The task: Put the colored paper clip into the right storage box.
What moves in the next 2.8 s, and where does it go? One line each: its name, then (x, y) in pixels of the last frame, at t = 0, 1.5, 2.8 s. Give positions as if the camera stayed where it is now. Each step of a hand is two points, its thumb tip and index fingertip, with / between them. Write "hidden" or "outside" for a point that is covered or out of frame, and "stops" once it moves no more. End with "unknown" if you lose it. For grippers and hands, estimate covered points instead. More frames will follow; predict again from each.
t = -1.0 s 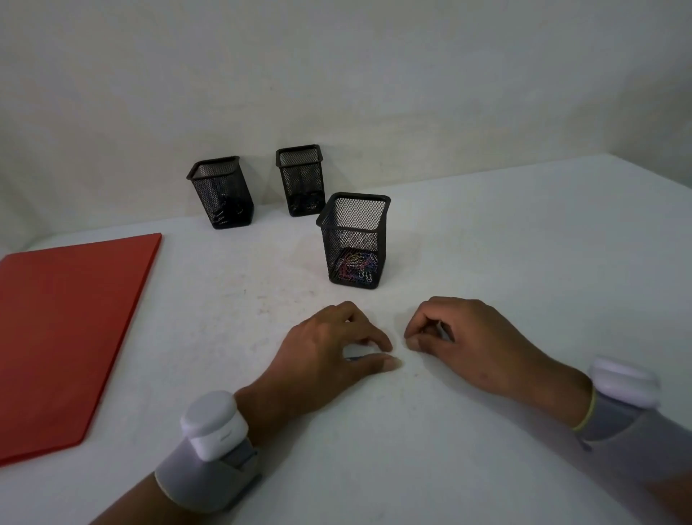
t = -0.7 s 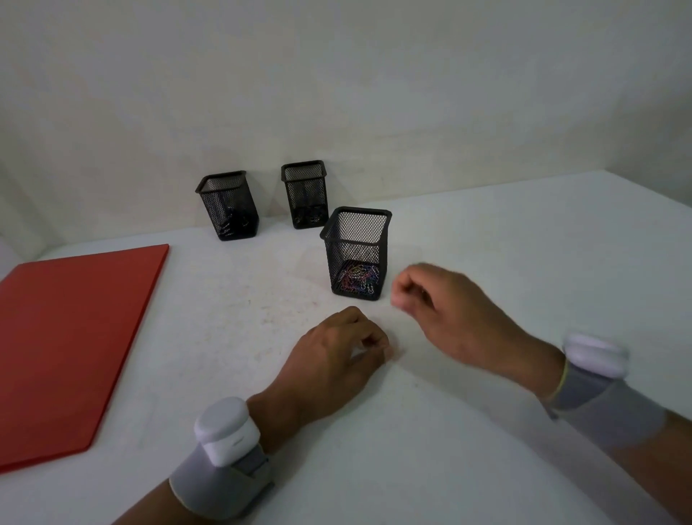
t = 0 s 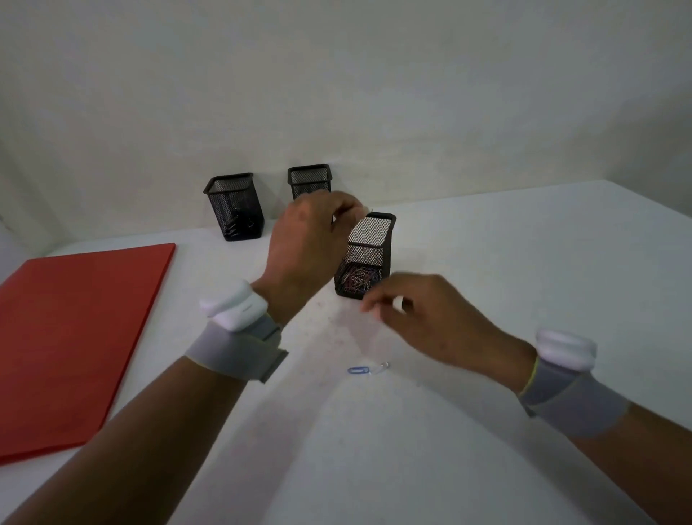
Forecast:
black mesh box with colored paper clips: (364, 257) (364, 257) (383, 189)
left hand: (360, 208)/(358, 211) (297, 265)/(291, 256) (380, 221)/(358, 202)
right hand: (376, 313)/(363, 315) (360, 228)/(357, 230) (393, 210)/(399, 202)

